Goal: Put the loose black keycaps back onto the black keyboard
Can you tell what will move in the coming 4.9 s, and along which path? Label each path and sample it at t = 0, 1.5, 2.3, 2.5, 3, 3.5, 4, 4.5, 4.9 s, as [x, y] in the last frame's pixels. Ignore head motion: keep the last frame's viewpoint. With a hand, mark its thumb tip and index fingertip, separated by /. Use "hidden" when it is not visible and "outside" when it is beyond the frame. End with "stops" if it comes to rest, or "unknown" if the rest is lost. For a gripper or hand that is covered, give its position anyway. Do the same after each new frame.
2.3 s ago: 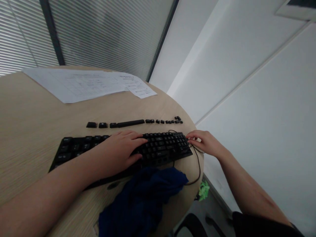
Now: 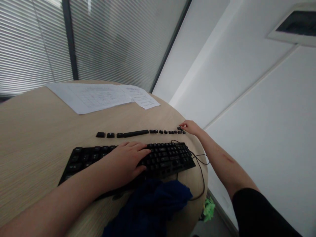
small black keycap: [179, 128] [192, 156] [192, 158] [194, 158] [191, 158] hidden hidden hidden hidden
right hand: [181, 128]/[179, 126] [193, 159]/[189, 157] [193, 161]/[189, 156] [195, 160]/[191, 155] [193, 161]/[188, 158] [192, 167]/[188, 157] [194, 151]/[191, 140] [183, 127]/[184, 127] [182, 125]/[182, 124]

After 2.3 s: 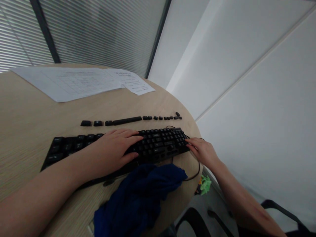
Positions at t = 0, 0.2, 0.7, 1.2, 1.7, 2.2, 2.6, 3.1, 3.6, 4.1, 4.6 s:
oblong black keycap: [178, 114] [178, 114] [178, 114] [178, 114] [178, 114] [177, 115] [176, 111] [196, 139] [189, 142] [189, 143] [189, 144]
right hand: [188, 146]/[185, 142] [190, 145]/[187, 140] [188, 146]/[184, 143] [187, 152]/[184, 142] [189, 136]/[186, 126] [179, 113]/[180, 113] [177, 111]/[178, 110] [196, 141]/[198, 140] [190, 143]/[189, 143] [190, 145]/[189, 145] [189, 145]/[189, 146]

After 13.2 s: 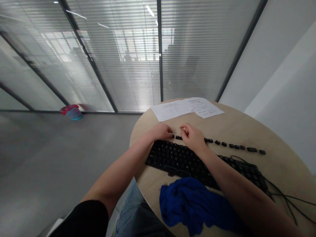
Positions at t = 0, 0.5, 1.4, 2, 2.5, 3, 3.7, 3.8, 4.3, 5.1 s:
black keycap with white logo: [172, 136] [166, 131] [155, 162] [155, 163] hidden hidden hidden hidden hidden hidden
black keycap with white lettering: [178, 138] [178, 138] [178, 138] [178, 138] [178, 138] [177, 138] [178, 138] [178, 138] [171, 145] [159, 165]
left hand: [172, 135]/[170, 133] [164, 135]/[166, 133] [153, 164]/[157, 159] [154, 164]/[156, 159] [155, 173]/[156, 160] [153, 177]/[158, 165] [154, 175]/[160, 169] [154, 175]/[160, 169] [153, 175]/[159, 170] [153, 177]/[157, 174]
right hand: [182, 131]/[180, 129] [185, 128]/[184, 127] [182, 132]/[180, 131] [182, 132]/[180, 132] [182, 132]/[180, 131] [180, 137]/[178, 135] [179, 139]/[174, 136] [179, 139]/[174, 135] [172, 147]/[164, 143] [161, 166]/[151, 158]

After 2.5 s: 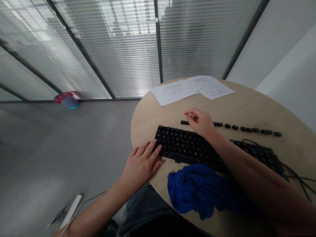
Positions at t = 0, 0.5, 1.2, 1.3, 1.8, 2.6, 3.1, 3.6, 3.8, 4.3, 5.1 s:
black keycap with white lettering: [183, 122] [182, 122] [182, 123] [182, 123] [176, 132] [164, 153] [163, 153] [165, 154] stops
left hand: [159, 160]/[160, 147] [158, 165]/[162, 153] [159, 163]/[165, 157] [159, 163]/[165, 156] [158, 163]/[164, 157] [158, 165]/[163, 162] [159, 164]/[163, 160] [162, 157]/[167, 154] stops
right hand: [187, 116]/[185, 115] [185, 121]/[182, 119] [184, 123]/[178, 120] [183, 123]/[177, 120] [178, 133]/[169, 129] [166, 154]/[154, 146] [166, 155]/[154, 146] [167, 155]/[154, 145] [170, 155]/[157, 147] [170, 152]/[158, 146] [171, 149]/[159, 143]

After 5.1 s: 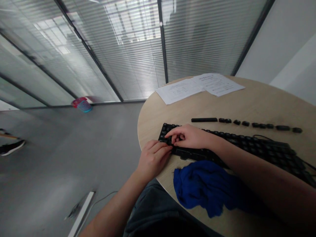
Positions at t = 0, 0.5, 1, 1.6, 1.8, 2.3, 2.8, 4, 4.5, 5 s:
right hand: [176, 144]/[164, 139] [176, 143]/[165, 138] [174, 142]/[165, 137] [172, 137]/[164, 133] stops

